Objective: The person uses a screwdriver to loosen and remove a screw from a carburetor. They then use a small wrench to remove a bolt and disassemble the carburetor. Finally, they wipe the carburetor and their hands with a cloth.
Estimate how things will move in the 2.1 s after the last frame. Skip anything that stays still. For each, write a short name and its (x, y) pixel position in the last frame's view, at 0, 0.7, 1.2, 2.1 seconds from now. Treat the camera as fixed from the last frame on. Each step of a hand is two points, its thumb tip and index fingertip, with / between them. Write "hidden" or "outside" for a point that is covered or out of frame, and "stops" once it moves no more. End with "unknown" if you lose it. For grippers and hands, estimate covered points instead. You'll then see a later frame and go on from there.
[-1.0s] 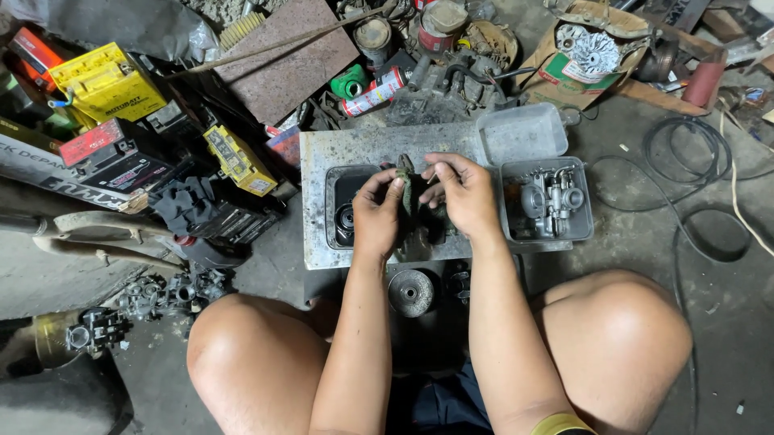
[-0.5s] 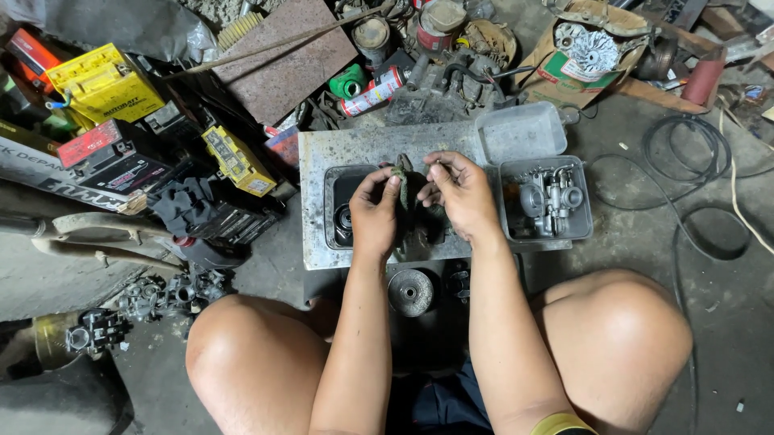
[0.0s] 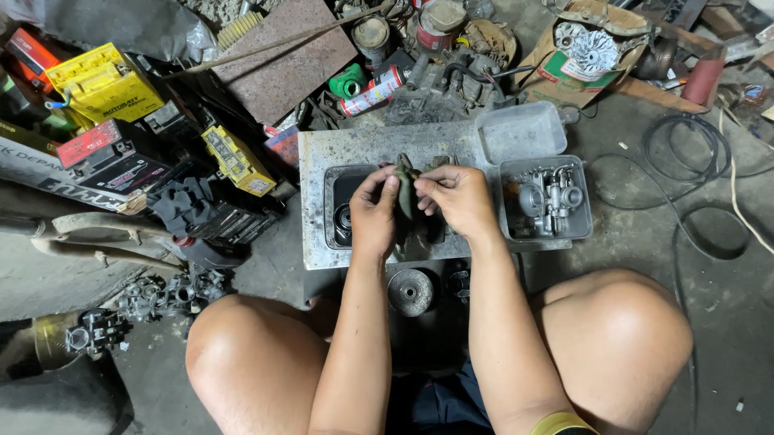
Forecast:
right hand: (421, 182)/(422, 180) (428, 173)/(421, 188) (422, 184)/(412, 157) (438, 176)/(425, 163)

